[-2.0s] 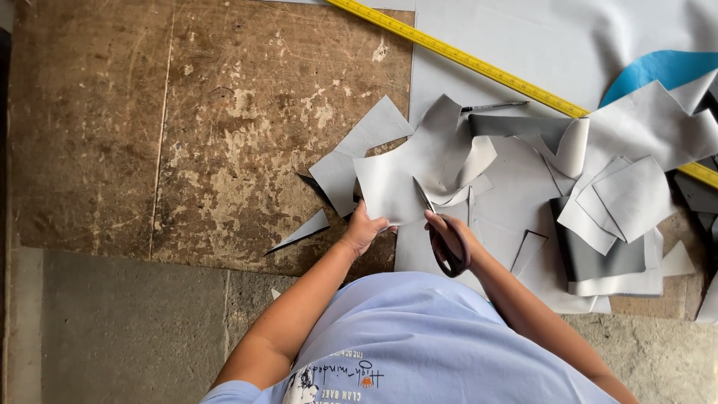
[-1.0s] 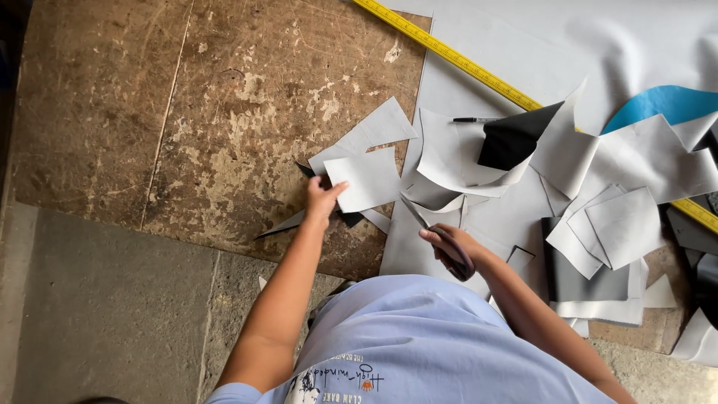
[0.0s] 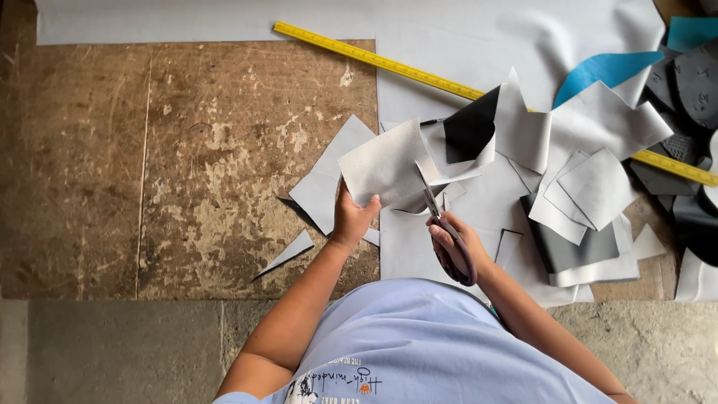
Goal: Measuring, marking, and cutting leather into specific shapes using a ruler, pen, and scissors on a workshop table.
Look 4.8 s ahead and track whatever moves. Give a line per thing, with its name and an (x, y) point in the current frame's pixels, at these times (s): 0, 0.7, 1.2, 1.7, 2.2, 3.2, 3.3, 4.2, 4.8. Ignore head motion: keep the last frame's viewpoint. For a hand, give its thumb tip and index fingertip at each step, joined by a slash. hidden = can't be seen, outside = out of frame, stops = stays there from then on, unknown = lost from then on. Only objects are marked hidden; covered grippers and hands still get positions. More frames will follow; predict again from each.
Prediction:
gray leather square: (384, 166) (384, 205) (424, 242) (537, 248) (598, 229) (601, 217) (605, 223) (585, 235) (585, 235)
long jagged gray and black leather offcut: (477, 135) (477, 135) (477, 135) (477, 135) (477, 135) (477, 135) (477, 135) (476, 126) (309, 83)
wide notched gray leather piece: (602, 123) (602, 123) (602, 123) (602, 123) (602, 123) (602, 123) (602, 123) (602, 123) (586, 130)
stack of gray leather squares: (583, 194) (583, 194) (583, 194) (583, 194) (583, 194) (577, 219) (583, 225) (575, 234) (575, 234)
left hand: (374, 197)/(362, 174) (375, 225)/(370, 202) (413, 230)/(417, 211) (486, 203)/(486, 212) (551, 221)/(548, 211) (540, 207)/(545, 188) (541, 208)/(547, 198) (449, 123)/(442, 127) (274, 90)/(278, 71)
right hand: (430, 227)/(426, 227) (433, 226)/(443, 222) (447, 233)/(448, 225) (545, 237)/(552, 247) (614, 227)/(611, 233) (588, 213)/(598, 178) (595, 209)/(608, 171) (537, 186)/(541, 179) (607, 140)/(619, 127)

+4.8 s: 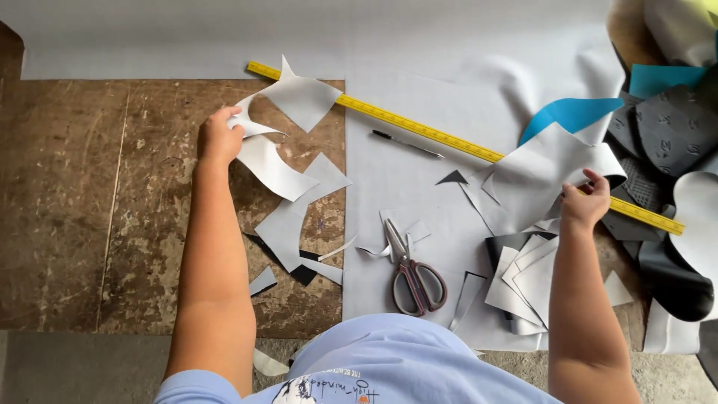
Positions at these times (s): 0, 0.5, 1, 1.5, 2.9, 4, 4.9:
long jagged gray and black leather offcut: (267, 126) (234, 187) (228, 184) (418, 200) (402, 195) (338, 214) (306, 177)
wide notched gray leather piece: (547, 174) (514, 86) (485, 136) stops
left hand: (234, 130)/(240, 112) (210, 197)/(221, 196) (319, 179)/(305, 144) (410, 232)/(414, 218) (337, 201)/(330, 189) (279, 144)/(280, 150) (208, 188)/(213, 195)
right hand: (569, 184)/(580, 172) (535, 134)/(547, 107) (408, 205)/(400, 172) (459, 244)/(460, 230) (467, 222)/(483, 203) (380, 249)/(398, 258) (422, 207)/(424, 197)

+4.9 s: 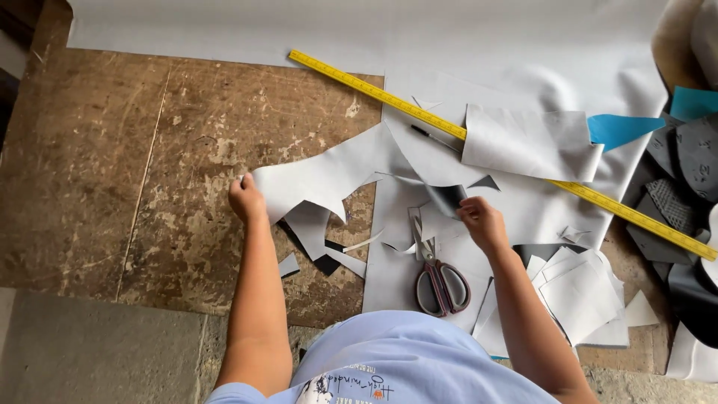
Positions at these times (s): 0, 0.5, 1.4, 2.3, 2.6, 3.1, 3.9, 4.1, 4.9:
scissors with dark red handles: (434, 269) (434, 269) (434, 269) (434, 269) (434, 269) (434, 269) (434, 269) (434, 269) (434, 285)
long jagged gray and black leather offcut: (348, 171) (367, 194) (366, 196) (606, 250) hidden hidden hidden hidden hidden
wide notched gray leather piece: (530, 144) (530, 144) (530, 144) (530, 144) (533, 154) (556, 169) (616, 283) (611, 277) (420, 215)
arch-shaped gray leather scrap: (309, 224) (309, 224) (330, 219) hidden hidden hidden hidden hidden hidden
left hand: (246, 173)/(249, 180) (300, 161)/(302, 168) (316, 229)/(314, 228) (610, 337)/(627, 320) (513, 170)/(491, 153) (545, 181)/(530, 178) (605, 317)/(589, 342) (592, 311)/(582, 333) (391, 248)/(381, 246)
right hand: (459, 212)/(462, 202) (496, 186)/(504, 178) (441, 215)/(438, 205) (560, 311)/(546, 300) unknown

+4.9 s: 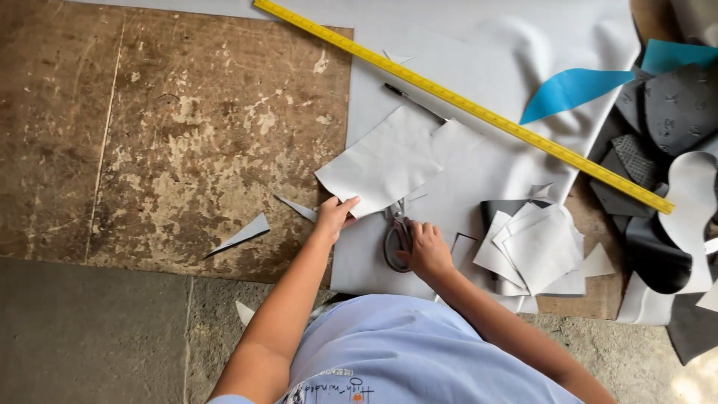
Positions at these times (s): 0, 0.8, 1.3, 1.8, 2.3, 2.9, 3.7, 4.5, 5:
scissors with dark red handles: (399, 231) (397, 257) (388, 246) (379, 226) (379, 204) (464, 216) (516, 290) (567, 307) (664, 251)
wide notched gray leather piece: (385, 160) (381, 178) (375, 181) (372, 182) (405, 180) stops
gray leather square: hidden hidden hidden hidden (347, 209) (401, 190) (462, 206) (505, 256) (536, 242)
left hand: (361, 198)/(352, 199) (353, 215)/(341, 201) (350, 217)/(338, 205) (346, 222)/(335, 212) (341, 239)/(335, 227) (375, 197)/(383, 191) (447, 216)/(436, 184) (499, 270)/(508, 221) (514, 230)/(504, 197)
right hand: (400, 254)/(413, 229) (392, 250)/(392, 264) (386, 235)/(385, 253) (374, 212)/(377, 232) (371, 187)/(376, 206) (423, 194)/(452, 186) (485, 279)/(476, 275) (533, 287)/(523, 290) (618, 259)/(641, 251)

